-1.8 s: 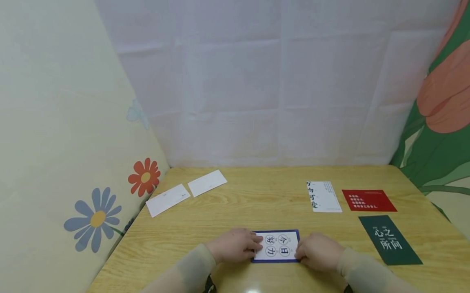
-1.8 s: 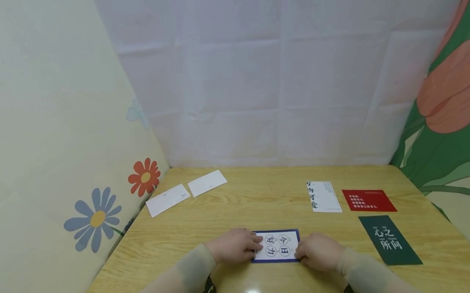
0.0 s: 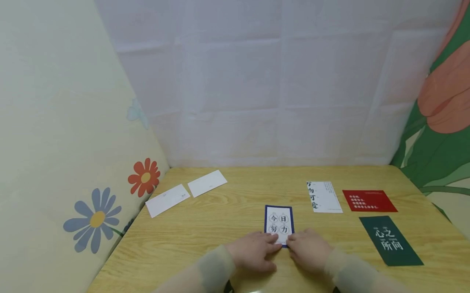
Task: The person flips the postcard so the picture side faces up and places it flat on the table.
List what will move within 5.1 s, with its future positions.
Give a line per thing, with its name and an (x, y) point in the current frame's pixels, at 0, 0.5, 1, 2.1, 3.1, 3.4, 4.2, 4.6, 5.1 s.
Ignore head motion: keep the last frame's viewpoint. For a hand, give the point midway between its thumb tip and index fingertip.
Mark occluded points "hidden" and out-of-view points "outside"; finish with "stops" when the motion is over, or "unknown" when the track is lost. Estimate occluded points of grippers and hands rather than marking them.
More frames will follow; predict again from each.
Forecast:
white postcard with blue border: (279, 225) (279, 221) (282, 213) (288, 198) stops
red postcard with white back: (167, 200) (167, 200) (167, 200) (167, 200) (167, 202) (169, 208) (202, 222) (213, 224) (226, 227)
left hand: (264, 253) (264, 249) (261, 245) (191, 206) (160, 213) (162, 221) (190, 241) (199, 243) (212, 246)
right hand: (271, 247) (270, 244) (272, 233) (279, 216) (277, 213) (278, 213) (278, 213) (277, 212) (274, 208)

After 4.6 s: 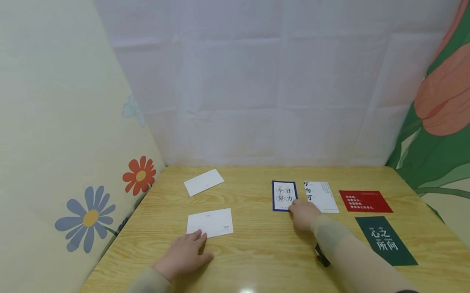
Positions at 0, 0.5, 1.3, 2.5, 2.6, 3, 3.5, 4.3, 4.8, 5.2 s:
red postcard with white back: (210, 224) (224, 227) (246, 230) (275, 247) (276, 250) (279, 254) stops
left hand: (196, 243) (208, 246) (229, 250) (259, 271) (260, 274) (260, 276) (246, 258) (247, 257) (246, 251) (247, 246)
right hand: (274, 212) (271, 208) (270, 213) (274, 247) (276, 250) (278, 256) (279, 257) (280, 255) (279, 245) (279, 244)

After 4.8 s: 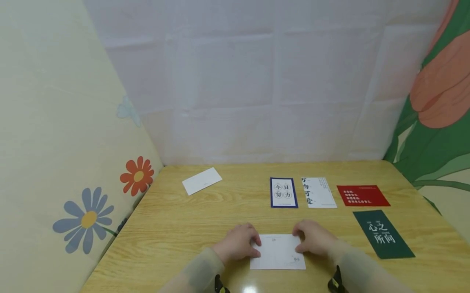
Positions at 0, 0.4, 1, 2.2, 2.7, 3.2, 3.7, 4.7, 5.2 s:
red postcard with white back: (277, 251) (277, 251) (277, 252) (277, 251) (276, 249) (275, 239) (273, 230) (273, 235) (273, 240)
left hand: (245, 248) (245, 243) (245, 243) (244, 242) (241, 236) (240, 227) (238, 220) (237, 233) (239, 245)
right hand: (278, 242) (277, 240) (278, 241) (277, 240) (277, 233) (277, 224) (276, 218) (281, 234) (281, 248)

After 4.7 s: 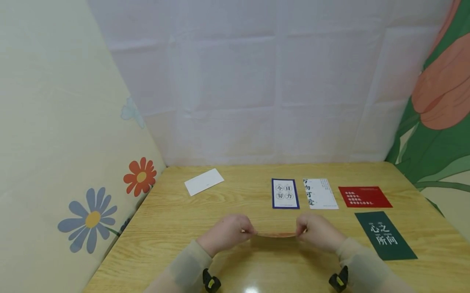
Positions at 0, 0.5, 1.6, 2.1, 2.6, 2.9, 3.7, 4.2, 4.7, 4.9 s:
red postcard with white back: (275, 235) (275, 240) (275, 247) (274, 248) (274, 247) (274, 247) (273, 247) (265, 241) (253, 230) (250, 223)
dark blue postcard with white back: (204, 181) (204, 181) (204, 181) (204, 181) (204, 181) (204, 181) (204, 182) (201, 191) (191, 201) (188, 207)
left hand: (239, 234) (240, 246) (242, 261) (232, 239) (200, 197) (193, 192) (193, 194) (188, 203) (178, 215) (174, 222)
right hand: (282, 235) (282, 248) (279, 260) (274, 264) (273, 263) (273, 263) (271, 262) (262, 256) (249, 243) (245, 236)

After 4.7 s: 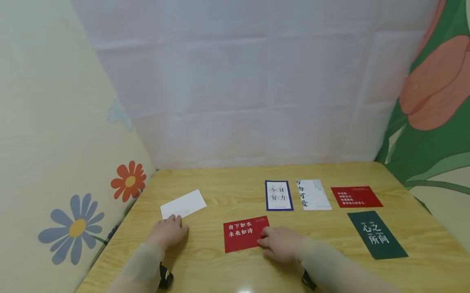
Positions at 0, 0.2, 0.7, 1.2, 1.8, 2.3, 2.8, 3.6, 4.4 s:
red postcard with white back: (248, 234) (245, 226) (239, 211) (239, 203) (240, 198) stops
dark blue postcard with white back: (184, 206) (180, 212) (178, 228) (211, 239) (259, 248) (268, 251) stops
left hand: (169, 221) (165, 227) (163, 247) (192, 263) (237, 273) (246, 277) (247, 274) (235, 241) (234, 244)
right hand: (244, 247) (239, 240) (233, 223) (233, 212) (234, 207) (236, 208) (253, 222) (272, 236) (270, 238)

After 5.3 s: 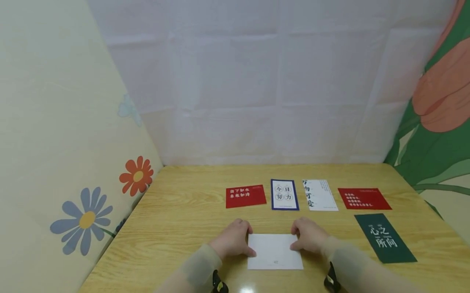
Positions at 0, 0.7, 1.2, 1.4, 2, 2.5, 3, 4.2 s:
dark blue postcard with white back: (275, 251) (274, 251) (275, 250) (275, 248) (273, 234) (272, 221) (272, 224) (272, 236)
left hand: (239, 242) (240, 241) (239, 235) (240, 232) (238, 219) (238, 216) (235, 226) (237, 246)
right hand: (276, 239) (275, 239) (275, 233) (275, 231) (276, 220) (277, 216) (277, 229) (279, 249)

